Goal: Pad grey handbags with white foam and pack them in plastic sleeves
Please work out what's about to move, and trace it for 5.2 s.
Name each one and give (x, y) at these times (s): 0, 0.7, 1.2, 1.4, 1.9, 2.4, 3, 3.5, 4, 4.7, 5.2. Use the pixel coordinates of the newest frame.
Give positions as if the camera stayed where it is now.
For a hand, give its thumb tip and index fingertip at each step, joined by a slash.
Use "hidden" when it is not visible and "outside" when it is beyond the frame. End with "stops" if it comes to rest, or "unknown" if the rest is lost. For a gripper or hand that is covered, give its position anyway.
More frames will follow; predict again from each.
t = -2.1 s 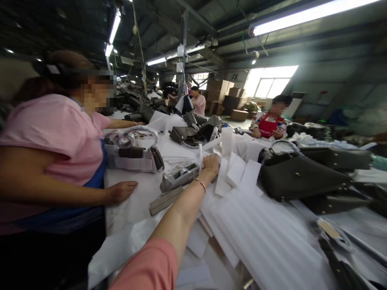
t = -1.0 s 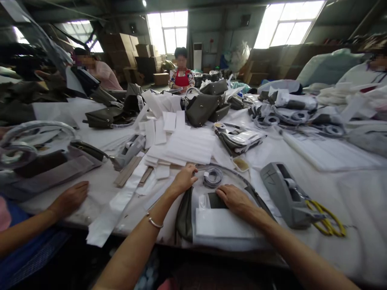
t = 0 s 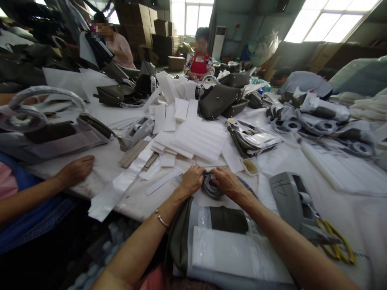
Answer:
grey handbag with white foam padding: (221, 238) (224, 236) (221, 239) (225, 241) (230, 250) (230, 250) (230, 250) (230, 250) (233, 245) (236, 250) (231, 251)
coiled grey strap: (212, 186) (208, 189) (211, 188) (214, 189) hidden hidden (214, 185) (215, 186) (216, 186) (225, 192) (221, 188)
brown cardboard strip: hidden hidden hidden (174, 170) (207, 180) (195, 179) (182, 178) (182, 178) (182, 178) (200, 168) (213, 161)
small white foam strip: (163, 180) (163, 180) (171, 175) (177, 178) (202, 190) (198, 184) (172, 170) (215, 177) (214, 176) (218, 180) hidden
left hand: (202, 174)/(206, 173) (207, 176)/(205, 173) (163, 183)/(168, 183) (168, 175)/(171, 176) (205, 184)/(203, 191) (199, 179)/(198, 182) (169, 170)/(168, 168) (208, 182)/(210, 173) (210, 177)/(211, 173) (217, 180)/(218, 177) (223, 167)/(217, 177)
right hand: (214, 180)/(212, 174) (213, 177)/(212, 175) (212, 178)/(211, 175) (213, 179)/(210, 170) (201, 190)/(199, 184) (193, 195)/(198, 194) (212, 176)/(215, 175) (226, 184)/(224, 181) (224, 192)/(223, 193) (223, 183)/(218, 184) (222, 182)/(214, 178)

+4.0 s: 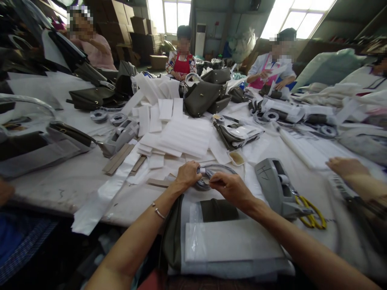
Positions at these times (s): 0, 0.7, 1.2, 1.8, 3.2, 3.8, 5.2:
coiled grey strap: (203, 180) (211, 184) (206, 181) (213, 188) (213, 192) (212, 190) (206, 186)
brown cardboard strip: (171, 178) (187, 166) (199, 157) (208, 164) (210, 175) hidden hidden
small white foam strip: (202, 171) (205, 174) hidden hidden (215, 192) (213, 187) (203, 176)
left hand: (199, 173)/(200, 168) (205, 175)/(206, 171) (209, 161)/(204, 172) (213, 171)/(213, 176) (214, 193)/(214, 185) (212, 185)/(207, 180) (201, 179)/(203, 173)
right hand: (211, 185)/(211, 186) (211, 176)/(206, 178) (208, 176)/(200, 173) (210, 175)/(208, 174) (208, 183)/(210, 182) (208, 180)/(210, 180) (206, 175)/(203, 173)

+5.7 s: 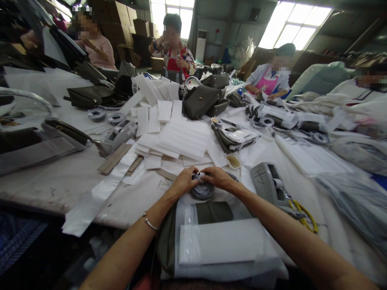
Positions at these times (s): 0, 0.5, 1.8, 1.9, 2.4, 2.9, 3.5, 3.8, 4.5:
coiled grey strap: (202, 189) (202, 189) (200, 182) (200, 183) (197, 183) (202, 185) (199, 183) (200, 186) (201, 187)
brown cardboard strip: hidden hidden (192, 161) (192, 160) (196, 164) (201, 167) (204, 173) (205, 174) hidden
small white foam strip: (200, 176) (202, 174) (198, 170) (197, 170) (198, 171) (203, 177) (198, 182) (199, 184) (203, 179)
left hand: (197, 181)/(199, 173) (198, 181)/(199, 176) (196, 170)/(197, 174) (197, 172)/(198, 176) (197, 174)/(202, 175) (203, 181)/(207, 179) (206, 186)/(199, 183) (207, 189)/(202, 185) (205, 185)/(199, 182)
right hand: (203, 177)/(200, 175) (200, 184)/(203, 175) (207, 175)/(200, 176) (206, 175)/(200, 176) (207, 183)/(201, 189) (202, 175)/(206, 178) (202, 179)/(210, 179) (203, 182)/(211, 177) (206, 178)/(202, 179)

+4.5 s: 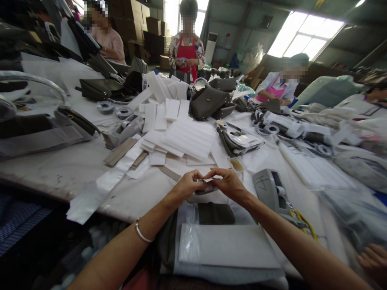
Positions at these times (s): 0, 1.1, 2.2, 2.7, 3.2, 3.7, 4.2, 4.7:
grey handbag with white foam padding: (216, 238) (211, 231) (212, 234) (218, 242) (215, 241) (215, 241) (214, 237) (212, 231)
coiled grey strap: (205, 187) (202, 177) (201, 175) (204, 176) (202, 175) (200, 174) (200, 180) (204, 175)
small white foam strip: (207, 180) (202, 170) (200, 168) (208, 175) (205, 173) (204, 172) (198, 169) (202, 169)
left hand: (209, 185)/(203, 182) (205, 171)/(202, 168) (203, 171)/(201, 165) (209, 175)/(204, 170) (207, 175)/(204, 171) (204, 175)/(201, 171) (201, 168)/(199, 168) (187, 169)/(184, 161)
right hand: (210, 179)/(206, 179) (290, 184)/(286, 180) (307, 237)/(309, 245) (222, 184)/(217, 187) (209, 179)/(208, 184) (205, 177)/(208, 184) (201, 172)/(200, 166) (213, 175)/(209, 159)

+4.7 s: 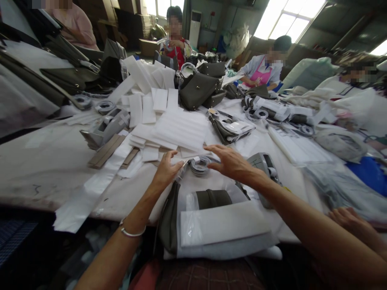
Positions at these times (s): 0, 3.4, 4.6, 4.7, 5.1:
grey handbag with white foam padding: (213, 217) hidden (188, 177) stops
coiled grey strap: (200, 165) hidden (176, 145) stops
left hand: (182, 161)/(179, 153) (228, 111)/(228, 106) (204, 201)/(206, 173) (203, 199)/(207, 174) (206, 189)/(212, 176)

